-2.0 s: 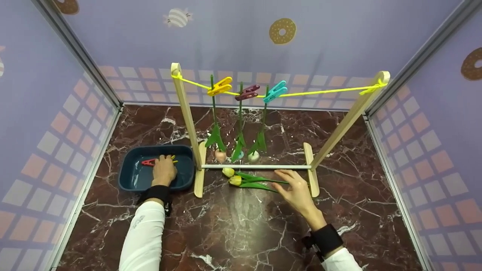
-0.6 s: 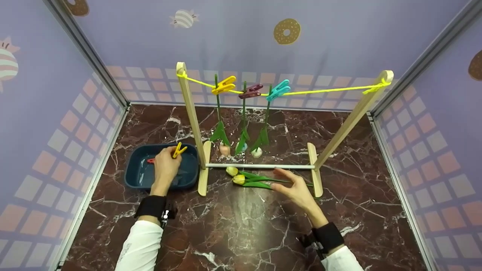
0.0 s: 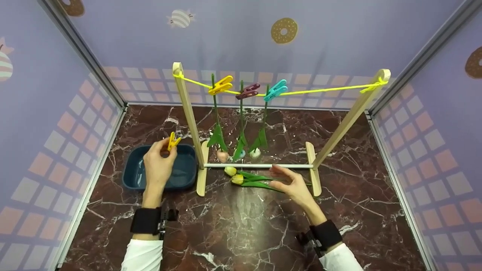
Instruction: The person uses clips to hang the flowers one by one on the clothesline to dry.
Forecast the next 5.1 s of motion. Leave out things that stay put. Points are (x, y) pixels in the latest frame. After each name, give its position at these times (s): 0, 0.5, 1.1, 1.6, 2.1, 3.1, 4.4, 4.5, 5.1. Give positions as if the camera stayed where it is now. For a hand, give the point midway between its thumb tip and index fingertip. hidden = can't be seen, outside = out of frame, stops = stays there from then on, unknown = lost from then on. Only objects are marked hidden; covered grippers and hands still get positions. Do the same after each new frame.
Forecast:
yellow clothespin: (173, 142) (192, 147) (218, 155) (239, 168) (250, 178) (253, 186) (277, 170) (277, 169) (282, 168)
left hand: (171, 139) (190, 146) (216, 153) (237, 164) (248, 174) (251, 181) (255, 185) (256, 187) (260, 185)
right hand: (269, 171) (265, 169) (261, 166) (255, 166) (254, 173) (253, 183) (279, 168) (279, 167) (283, 167)

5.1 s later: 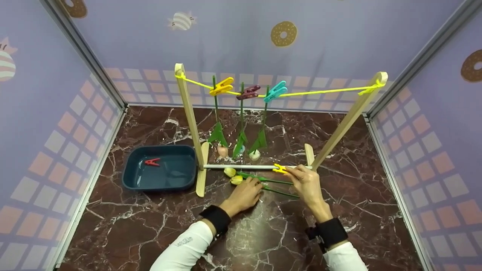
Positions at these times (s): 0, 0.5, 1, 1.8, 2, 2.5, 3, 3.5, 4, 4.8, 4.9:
yellow clothespin: (281, 169) (283, 169) (283, 169) (282, 170) (283, 170) (286, 168) (289, 167) (293, 166) (292, 166) (288, 167) (288, 167)
bright yellow tulip: (259, 186) (259, 186) (259, 188) (256, 191) (255, 191) (249, 188) (243, 187) (241, 182) (242, 175) (256, 155) (256, 153)
left hand: (260, 186) (260, 185) (263, 186) (259, 187) (258, 188) (252, 186) (243, 185) (238, 181) (241, 173) (253, 156) (254, 154)
right hand: (282, 168) (284, 168) (284, 169) (283, 169) (283, 169) (287, 167) (290, 165) (294, 165) (292, 166) stops

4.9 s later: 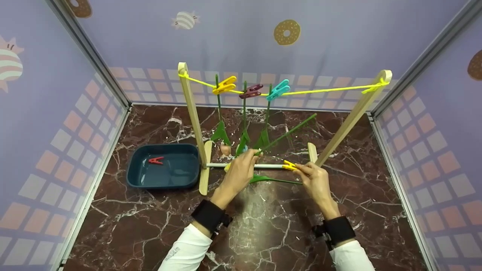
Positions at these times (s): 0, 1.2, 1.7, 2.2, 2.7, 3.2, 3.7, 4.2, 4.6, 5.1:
yellow clothespin: (291, 166) (299, 148) (308, 127) (316, 95) (310, 85) (299, 91) (297, 95) (298, 92) stops
bright yellow tulip: (259, 152) (266, 141) (266, 140) (267, 140) (269, 141) (270, 142) (271, 143) (275, 140) (283, 141) (282, 137)
left hand: (256, 153) (267, 141) (268, 141) (269, 141) (271, 141) (272, 141) (273, 142) (277, 139) (277, 140) (272, 147)
right hand: (291, 165) (302, 146) (313, 124) (320, 94) (314, 81) (302, 84) (298, 90) (299, 83) (300, 86) (308, 105)

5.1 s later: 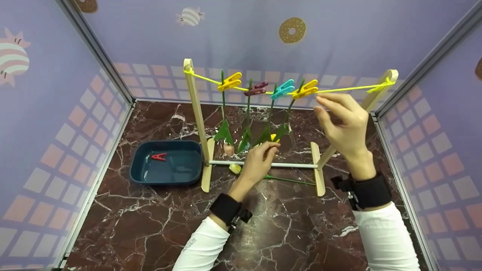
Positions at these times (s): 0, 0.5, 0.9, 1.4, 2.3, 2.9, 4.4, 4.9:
red clothespin: (159, 157) (159, 157) (159, 157) (159, 157) (162, 155) (163, 155) (168, 155) (175, 147)
left hand: (276, 144) (263, 152) (239, 152) (214, 158) (171, 154) (161, 156) (164, 153) (172, 144)
right hand: (313, 101) (300, 139) (297, 154) (293, 165) (290, 173) (288, 173) (284, 175) (282, 172)

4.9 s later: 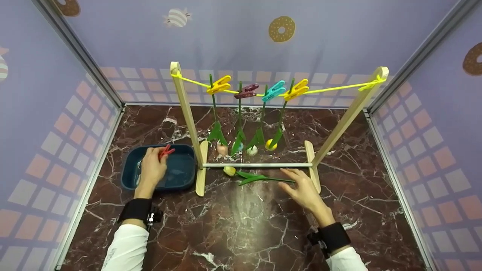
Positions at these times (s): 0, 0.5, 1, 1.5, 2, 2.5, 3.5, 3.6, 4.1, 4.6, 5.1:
red clothespin: (166, 151) (181, 155) (209, 163) (237, 170) (254, 179) (257, 184) (264, 180) (267, 179) (278, 174) (287, 173) (294, 172)
left hand: (164, 149) (180, 153) (207, 161) (235, 168) (252, 176) (256, 180) (257, 175) (254, 173) (248, 171) (251, 173) (259, 174)
right hand: (277, 173) (278, 169) (273, 167) (262, 170) (255, 175) (256, 180) (267, 177) (269, 176) (280, 171) (289, 170) (294, 170)

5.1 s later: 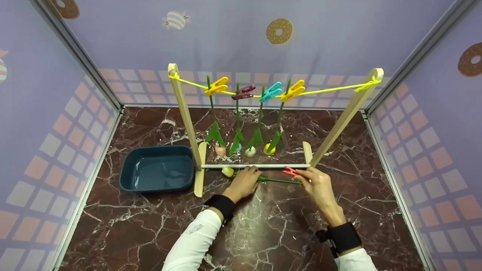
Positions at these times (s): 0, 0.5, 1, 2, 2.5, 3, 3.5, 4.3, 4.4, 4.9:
red clothespin: (291, 172) (292, 173) (292, 173) (293, 169) (300, 166) (302, 166) (299, 166) (296, 166) (297, 166) (299, 163)
pale yellow tulip: (255, 178) (255, 178) (254, 180) (251, 183) (243, 181) (245, 180) (256, 163) (270, 146) (273, 144) (276, 144)
left hand: (257, 175) (254, 179) (255, 178) (250, 182) (241, 179) (244, 177) (256, 158) (271, 140) (273, 139) (276, 138)
right hand: (292, 171) (294, 172) (293, 172) (294, 168) (301, 166) (303, 165) (301, 165) (298, 165) (299, 164) (302, 161)

